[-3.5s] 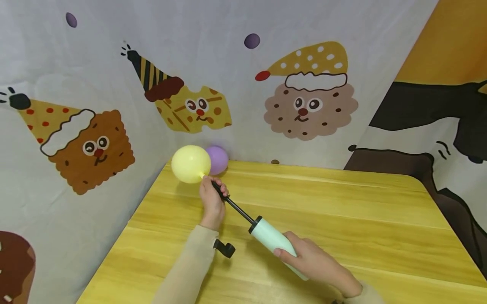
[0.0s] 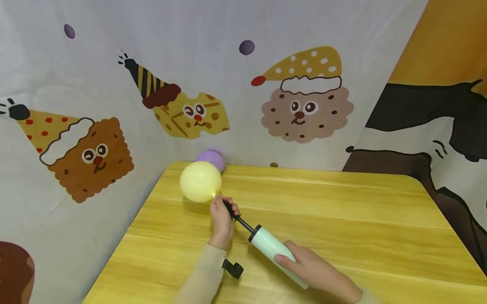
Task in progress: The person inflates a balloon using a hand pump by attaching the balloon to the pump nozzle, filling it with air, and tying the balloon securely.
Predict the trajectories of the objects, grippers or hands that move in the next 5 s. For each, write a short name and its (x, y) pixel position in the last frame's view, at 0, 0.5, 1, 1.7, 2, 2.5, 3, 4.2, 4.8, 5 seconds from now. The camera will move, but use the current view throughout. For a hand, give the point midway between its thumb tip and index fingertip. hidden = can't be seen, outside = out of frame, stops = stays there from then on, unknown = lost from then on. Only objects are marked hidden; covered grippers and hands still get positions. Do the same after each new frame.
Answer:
yellow balloon: (201, 182) (187, 186) (201, 184) (188, 179) (206, 183) (195, 180) (183, 185) (175, 178) (200, 181) (197, 184)
mint green hand pump with black nozzle: (271, 248) (271, 249) (259, 240) (280, 250) (267, 242) (263, 243) (272, 252) (269, 252) (256, 241) (255, 239)
left hand: (223, 198) (214, 199) (226, 200) (212, 195) (228, 201) (218, 198) (210, 198) (197, 188) (222, 200) (225, 200)
right hand: (279, 256) (276, 256) (267, 247) (285, 255) (273, 249) (271, 250) (278, 258) (275, 257) (262, 246) (261, 244)

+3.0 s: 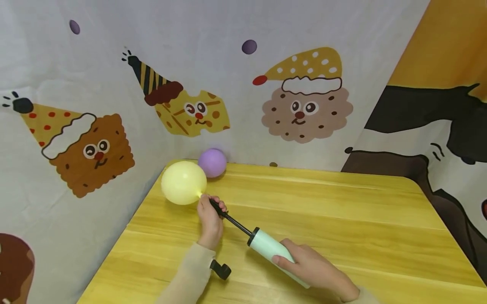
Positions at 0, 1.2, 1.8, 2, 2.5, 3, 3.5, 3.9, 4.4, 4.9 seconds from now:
yellow balloon: (183, 182) (176, 175) (200, 178) (197, 181) (196, 184) (186, 167) (210, 165) (235, 194) (227, 177) (254, 178)
mint green hand pump with black nozzle: (271, 249) (268, 249) (255, 238) (255, 236) (254, 235) (293, 239) (368, 218) (384, 218) stops
left hand: (210, 196) (198, 185) (222, 198) (225, 198) (214, 195) (213, 189) (217, 195) (222, 202) (232, 207) (244, 207)
right hand: (276, 255) (274, 255) (261, 244) (260, 242) (261, 242) (300, 242) (376, 225) (394, 227) (396, 225) (334, 217)

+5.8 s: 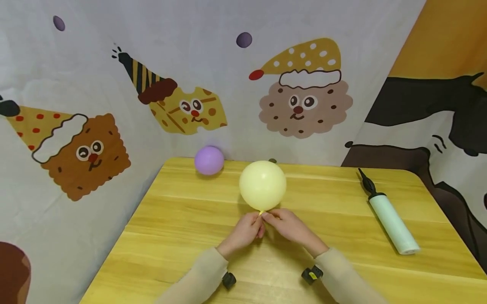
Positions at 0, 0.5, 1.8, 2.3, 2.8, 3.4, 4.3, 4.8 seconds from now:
yellow balloon: (263, 185) (260, 184) (262, 181) (249, 195) (232, 196) (234, 195) (239, 198) (229, 191)
right hand: (264, 218) (264, 213) (272, 205) (267, 221) (272, 224) (274, 222) (275, 225) (283, 221)

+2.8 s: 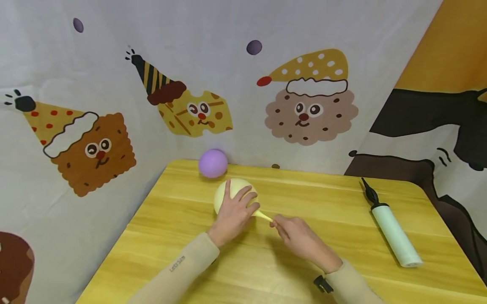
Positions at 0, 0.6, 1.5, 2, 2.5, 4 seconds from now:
yellow balloon: (235, 198) (237, 198) (242, 201) (233, 193) (244, 199) (264, 232)
left hand: (256, 211) (260, 215) (265, 226) (256, 204) (266, 211) (268, 192)
right hand: (275, 228) (277, 226) (278, 230) (286, 226) (298, 201) (282, 210)

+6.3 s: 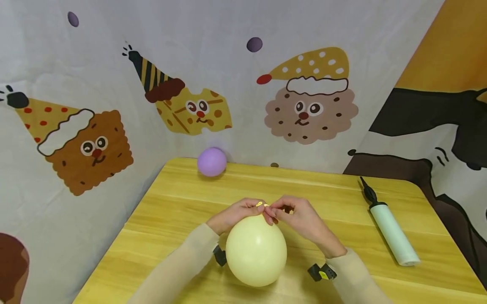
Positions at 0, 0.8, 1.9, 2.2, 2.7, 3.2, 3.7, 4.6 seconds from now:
right hand: (271, 213) (272, 217) (273, 223) (274, 226) (275, 225) (271, 213) (272, 213) (282, 212)

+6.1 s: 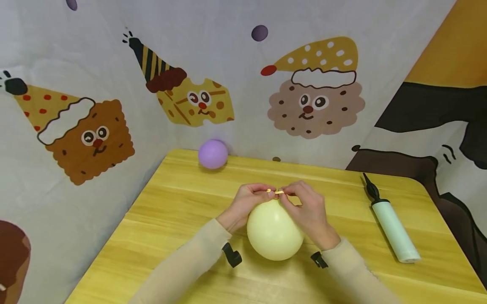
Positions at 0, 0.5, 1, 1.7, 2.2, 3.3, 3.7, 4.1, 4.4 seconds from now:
yellow balloon: (275, 229) (267, 229) (262, 222) (241, 192) (235, 187) (240, 217) (241, 220) (255, 222) (254, 214)
left hand: (277, 192) (272, 193) (276, 196) (271, 199) (264, 192) (265, 211) (259, 210) (257, 182) (261, 184)
right hand: (284, 193) (279, 196) (283, 199) (281, 203) (280, 204) (287, 183) (292, 174) (274, 195) (269, 204)

